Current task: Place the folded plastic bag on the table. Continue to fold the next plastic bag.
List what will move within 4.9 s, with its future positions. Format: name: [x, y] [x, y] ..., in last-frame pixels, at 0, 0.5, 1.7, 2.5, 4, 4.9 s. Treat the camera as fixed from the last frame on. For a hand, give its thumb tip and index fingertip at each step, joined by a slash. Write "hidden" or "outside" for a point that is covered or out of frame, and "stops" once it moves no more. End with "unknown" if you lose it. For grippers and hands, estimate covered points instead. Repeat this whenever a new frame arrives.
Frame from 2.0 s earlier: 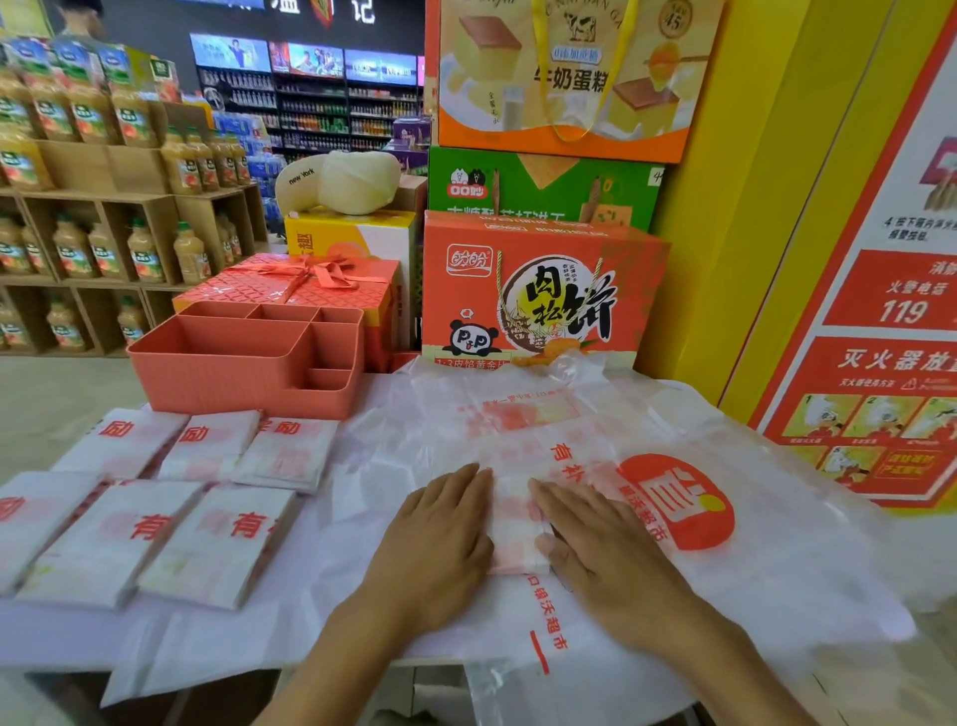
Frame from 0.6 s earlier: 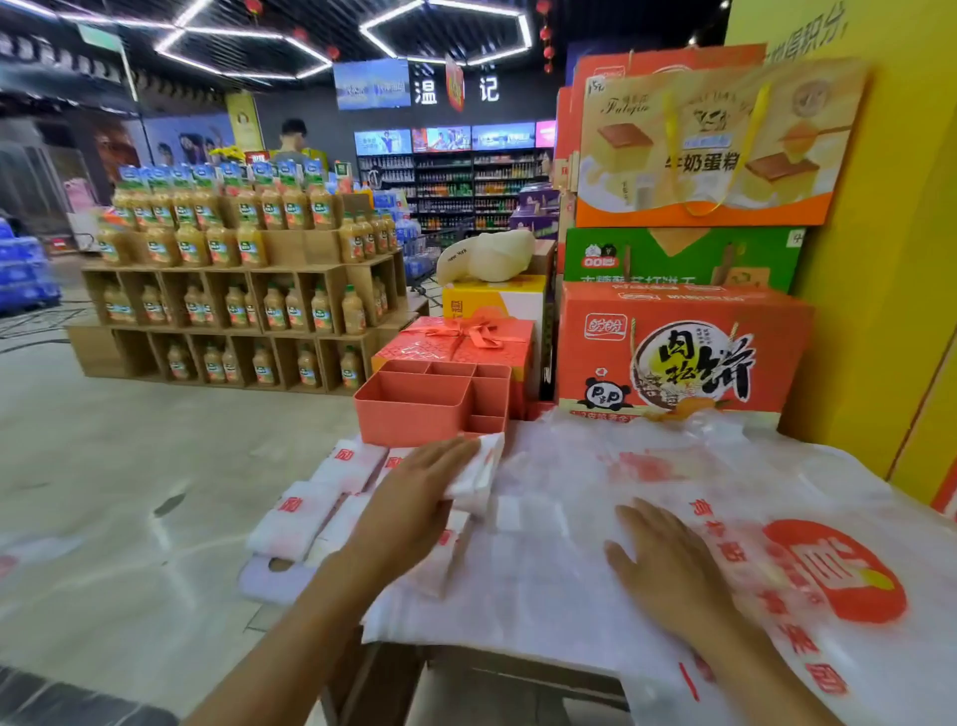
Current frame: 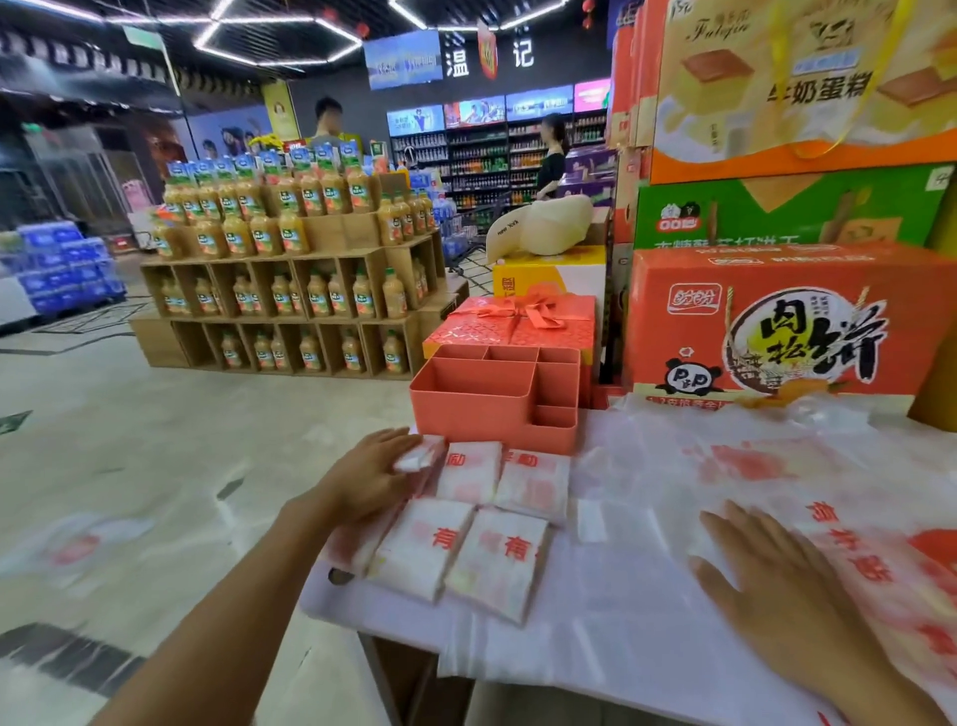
white plastic bag with red print: [867, 569] [867, 569] [799, 559] [799, 585] [791, 561] [779, 574]
left hand: [422, 478]/[417, 434] [449, 481]/[429, 436] [800, 651]/[734, 562] outside/[754, 658] [751, 639]/[755, 580] [756, 589]/[749, 544]
right hand: [702, 549]/[709, 500] [704, 556]/[709, 503] outside outside outside outside/[927, 571]

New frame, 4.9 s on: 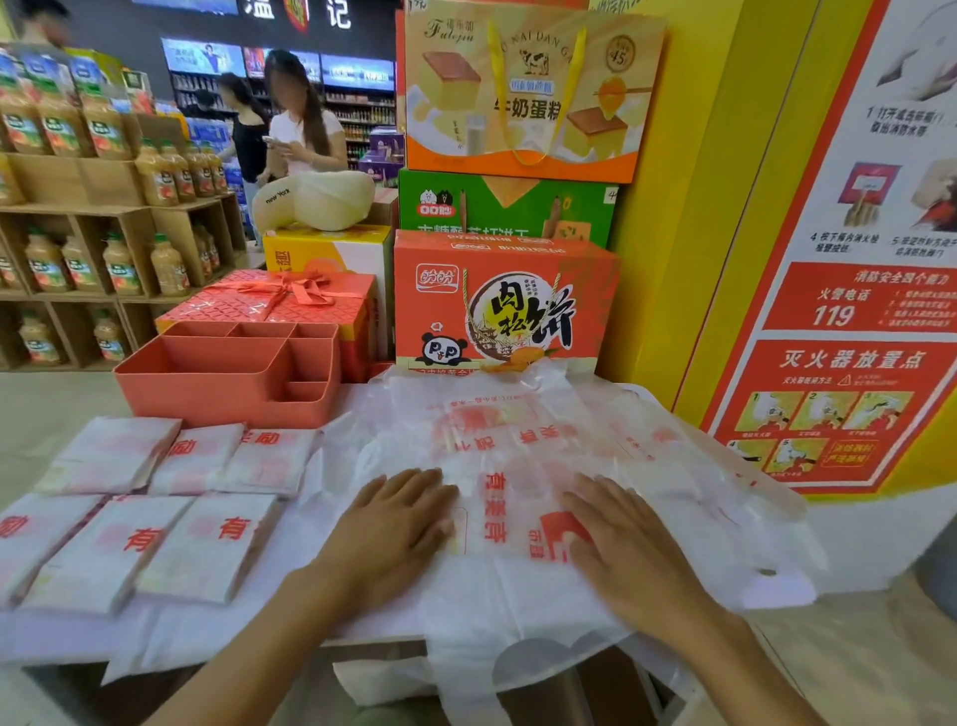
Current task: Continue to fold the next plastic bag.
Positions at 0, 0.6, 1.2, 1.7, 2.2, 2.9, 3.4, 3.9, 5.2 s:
white plastic bag with red print: [511, 506] [508, 515] [537, 523] [535, 521] [535, 492] [532, 488] [540, 492] stops
left hand: [448, 518]/[455, 484] [453, 536]/[465, 485] [458, 548]/[461, 488] [438, 563]/[449, 490] [410, 529]/[418, 488] [474, 500]/[472, 463] [463, 509]/[474, 463] [463, 506]/[473, 462] [456, 506]/[470, 471]
right hand: [565, 528]/[560, 480] [527, 523]/[544, 474] [664, 535]/[682, 482] [687, 565]/[668, 510] [706, 482]/[686, 468] [637, 516]/[619, 479] [660, 508]/[662, 472] [723, 506]/[723, 482] [626, 509]/[619, 498]

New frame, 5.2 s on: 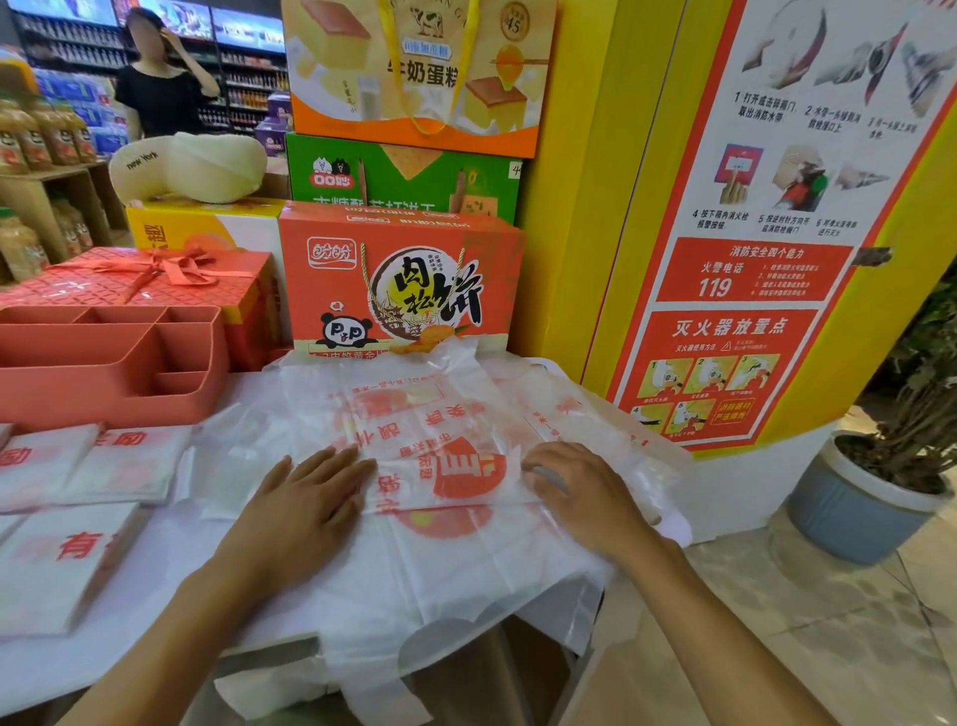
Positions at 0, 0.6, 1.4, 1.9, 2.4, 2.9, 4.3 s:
white plastic bag with red print: [446, 476] [424, 457] [407, 502] [397, 505] [394, 492] [392, 484] [378, 485]
left hand: [352, 492]/[371, 455] [304, 491]/[377, 458] [372, 432]/[379, 425] [361, 525]/[394, 480] [335, 588]/[370, 551] [362, 526]/[337, 546] [353, 511]/[349, 472]
right hand: [527, 478]/[522, 468] [537, 456]/[503, 413] [425, 671]/[394, 602] [431, 633]/[400, 557] [424, 560]/[407, 532] [404, 521]/[412, 505] [415, 517]/[414, 465]

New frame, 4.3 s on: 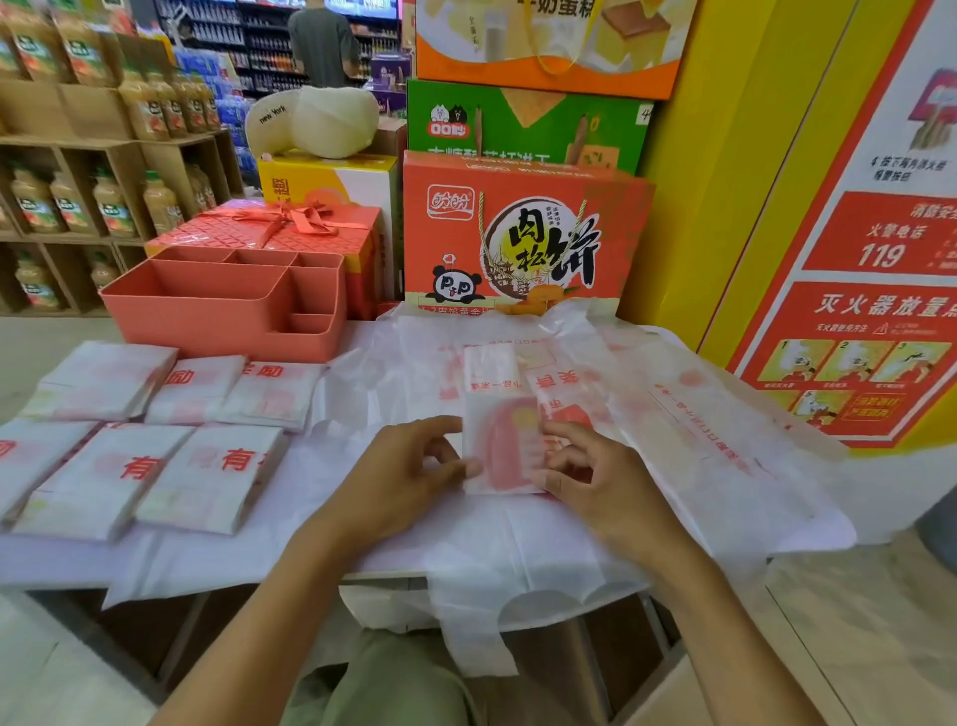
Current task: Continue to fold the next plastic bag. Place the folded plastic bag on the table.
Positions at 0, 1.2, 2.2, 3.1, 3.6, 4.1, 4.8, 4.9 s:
white plastic bag with red print: [501, 437] [511, 427] [492, 414] [494, 415] [484, 430] [417, 465] [210, 341] [181, 359]
left hand: [479, 460]/[471, 421] [452, 444]/[484, 411] [467, 416]/[446, 450] [471, 411]/[470, 383] [457, 434]/[477, 389] [435, 497]/[414, 420] [183, 382]/[215, 327] [166, 386]/[196, 338]
right hand: [537, 473]/[536, 421] [551, 444]/[525, 407] [528, 429]/[552, 453] [518, 425]/[518, 380] [541, 422]/[542, 386] [553, 431]/[549, 395] [459, 450]/[482, 397] [459, 448]/[481, 396]

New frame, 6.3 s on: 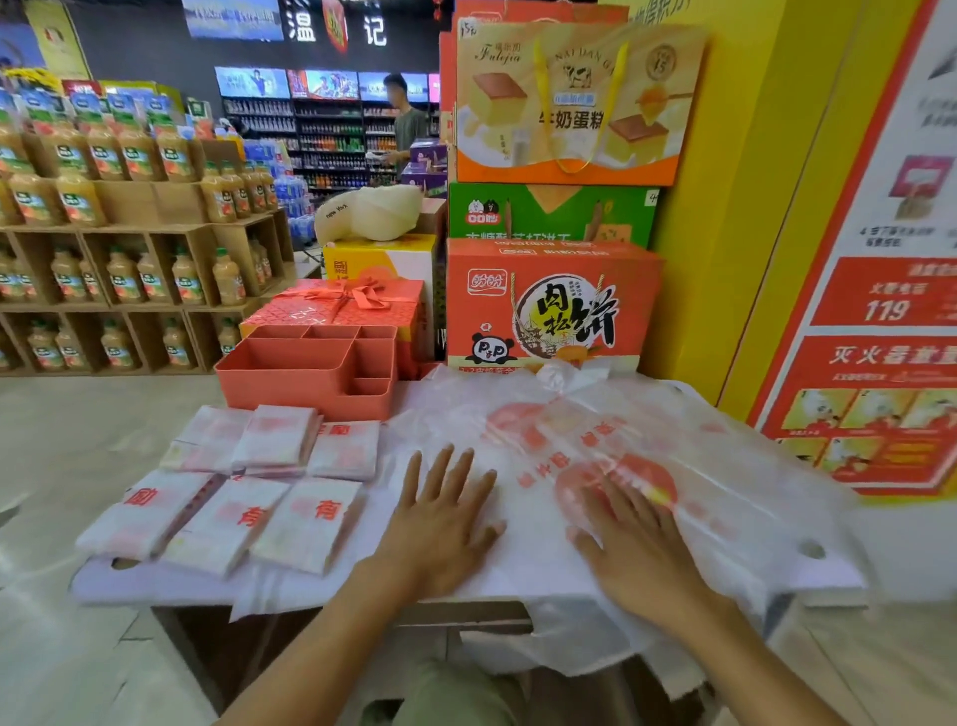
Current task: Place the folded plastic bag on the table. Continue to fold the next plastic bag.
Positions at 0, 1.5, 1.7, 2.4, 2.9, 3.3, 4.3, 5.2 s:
white plastic bag with red print: [591, 464] [613, 501] [622, 505] [617, 508] [608, 510] [611, 505] [593, 494] [614, 495]
left hand: [499, 515]/[494, 461] [450, 512]/[467, 505] [469, 482]/[453, 502] [555, 520]/[558, 471] [522, 541]/[518, 487] [492, 524]/[503, 498] [549, 492]/[548, 459] [543, 511]/[538, 480]
right hand: [571, 523]/[579, 474] [757, 555]/[734, 548] [794, 532]/[791, 558] [676, 542]/[667, 497] [686, 572]/[683, 512] [725, 554]/[695, 527] [630, 502]/[621, 472] [709, 526]/[694, 474]

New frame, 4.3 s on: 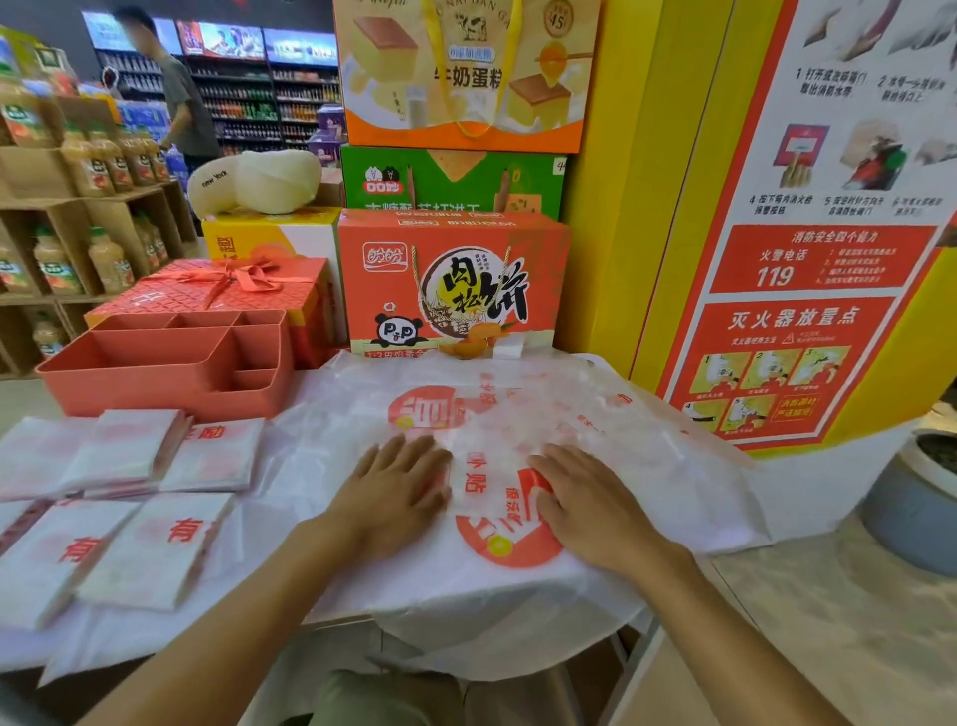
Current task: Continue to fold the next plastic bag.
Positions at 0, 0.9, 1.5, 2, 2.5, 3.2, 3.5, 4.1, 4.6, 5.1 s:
white plastic bag with red print: [486, 482] [504, 482] [502, 451] [492, 460] [487, 457] [485, 460] [483, 460] [488, 450] [497, 359] [474, 478]
left hand: [449, 482]/[452, 446] [440, 504]/[441, 469] [431, 449]/[432, 403] [433, 460]/[441, 424] [419, 467]/[415, 423] [419, 467]/[414, 425] [420, 467]/[414, 426] [412, 476]/[437, 443] [406, 309]/[442, 277] [443, 416]/[458, 404]
right hand: [535, 483]/[528, 452] [609, 501]/[597, 449] [564, 438]/[561, 419] [573, 473]/[582, 430] [643, 477]/[635, 444] [581, 464]/[561, 414] [550, 455]/[551, 448] [568, 475]/[548, 440] [547, 452]/[555, 412] [483, 609]/[455, 553]

